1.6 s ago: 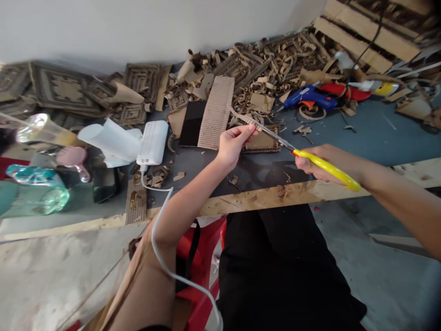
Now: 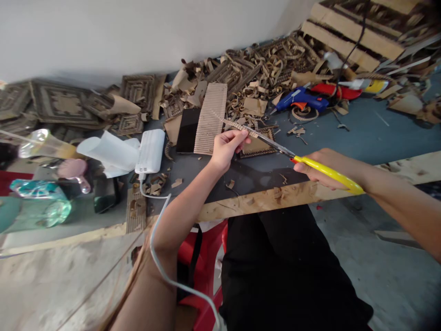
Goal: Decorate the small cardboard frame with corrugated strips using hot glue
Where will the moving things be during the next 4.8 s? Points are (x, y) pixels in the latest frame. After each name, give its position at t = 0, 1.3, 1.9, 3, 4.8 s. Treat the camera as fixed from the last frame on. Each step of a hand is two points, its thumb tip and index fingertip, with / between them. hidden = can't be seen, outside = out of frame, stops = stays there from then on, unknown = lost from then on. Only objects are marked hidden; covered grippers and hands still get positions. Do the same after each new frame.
scissors with red and yellow handles: (298, 158) hidden (288, 156) (279, 136) (303, 161)
narrow corrugated cardboard strip: (241, 127) (243, 128) (244, 132) (264, 161) (248, 138)
left hand: (250, 126)/(246, 140) (247, 130)/(252, 140) (250, 133)/(252, 147) (268, 148)/(262, 153) (254, 133)/(252, 143)

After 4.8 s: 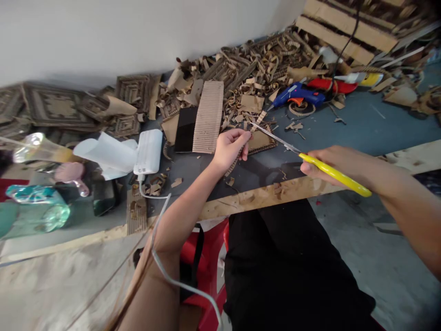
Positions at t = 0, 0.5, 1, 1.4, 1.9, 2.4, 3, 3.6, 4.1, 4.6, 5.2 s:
scissors with red and yellow handles: (302, 155) (297, 155) (321, 141) (339, 131) stops
narrow corrugated cardboard strip: (246, 135) (245, 125) (241, 132) (240, 134) (244, 125) (244, 122) (251, 130) (250, 129) (251, 132) (252, 134) (255, 132)
left hand: (252, 130)/(251, 140) (243, 128)/(245, 136) (243, 134)/(244, 136) (242, 135)/(241, 142) (234, 129)/(234, 138) (233, 126)/(235, 135) (245, 134)/(242, 141) (241, 131)/(238, 131) (240, 136)/(236, 131) (242, 138)/(239, 136) (244, 139)/(245, 132)

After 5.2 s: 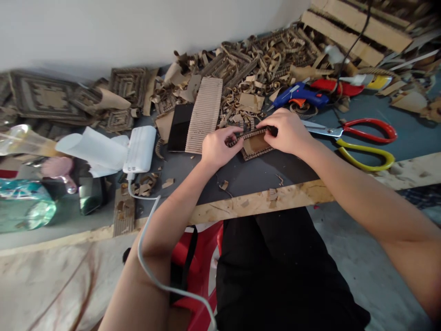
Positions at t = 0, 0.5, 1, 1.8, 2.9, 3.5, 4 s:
left hand: (240, 140)/(242, 132) (236, 140)/(241, 141) (236, 140)/(240, 141) (237, 143)/(239, 140) stops
right hand: (268, 131)/(255, 129) (265, 133)/(259, 135) (258, 137)/(250, 128) (260, 133)/(257, 138) (268, 133)/(261, 128) stops

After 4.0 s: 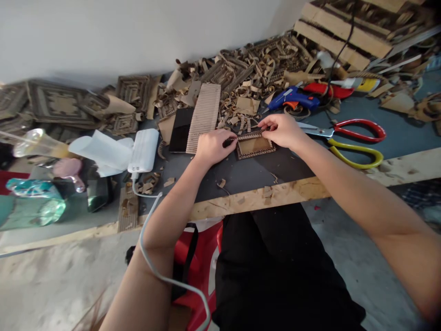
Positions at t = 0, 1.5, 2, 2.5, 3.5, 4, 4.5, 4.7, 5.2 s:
scissors with red and yellow handles: (332, 134) (334, 137) (300, 168) (268, 161) (262, 161) (316, 142) (341, 131) stops
narrow corrugated cardboard strip: (249, 135) (256, 120) (248, 110) (255, 112) (255, 118) hidden hidden hidden hidden
blue hot glue gun: (292, 98) (292, 98) (292, 98) (292, 98) (292, 98) (292, 98) (292, 98) (292, 96) (292, 61)
left hand: (235, 140)/(236, 139) (237, 132)/(239, 128) (232, 127)/(236, 122) (238, 131)/(239, 127) (240, 132)/(241, 130) (226, 128)/(229, 119) (234, 132)/(235, 135) (239, 137)/(240, 138) (239, 136)/(239, 137)
right hand: (264, 135)/(257, 129) (348, 159)/(350, 141) (319, 183)/(299, 185) (269, 177)/(274, 183) (260, 161)/(269, 181) (303, 161)/(323, 161) (339, 122)/(351, 119) (292, 105)/(306, 88) (288, 81)/(304, 64)

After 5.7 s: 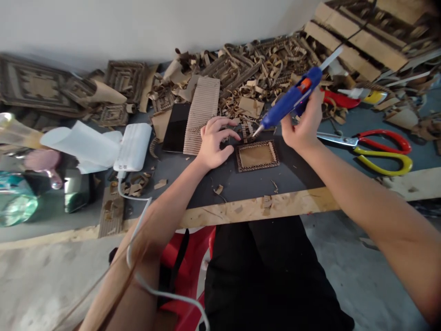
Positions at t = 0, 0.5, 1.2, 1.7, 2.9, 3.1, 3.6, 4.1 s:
small rectangular cardboard frame: (257, 155) (257, 155) (260, 153) (261, 151) (260, 146) stops
blue hot glue gun: (289, 102) (274, 111) (267, 119) (263, 119) stops
left hand: (232, 146)/(239, 142) (244, 176)/(246, 140) (246, 172)/(244, 134) (249, 170)/(244, 144) (251, 166)/(240, 144) stops
right hand: (278, 112)/(293, 85) (271, 119)/(275, 98) (267, 125)/(267, 109) (265, 125)/(265, 110) (267, 123)/(264, 106) stops

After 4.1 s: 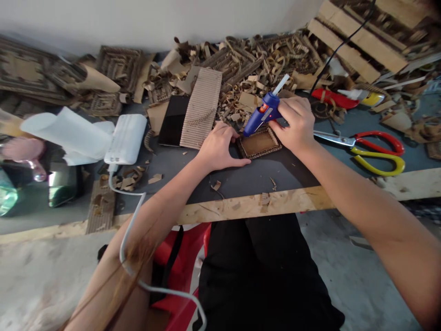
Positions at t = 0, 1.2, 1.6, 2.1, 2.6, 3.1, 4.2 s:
blue hot glue gun: (263, 113) (263, 115) (264, 117) (268, 112) (287, 102) (288, 102) (291, 104)
right hand: (268, 119)/(266, 104) (274, 115)/(265, 108) (273, 117)/(265, 108) (277, 115)/(268, 104) (294, 103)/(288, 94) (300, 95)/(289, 93) (300, 95)/(290, 93)

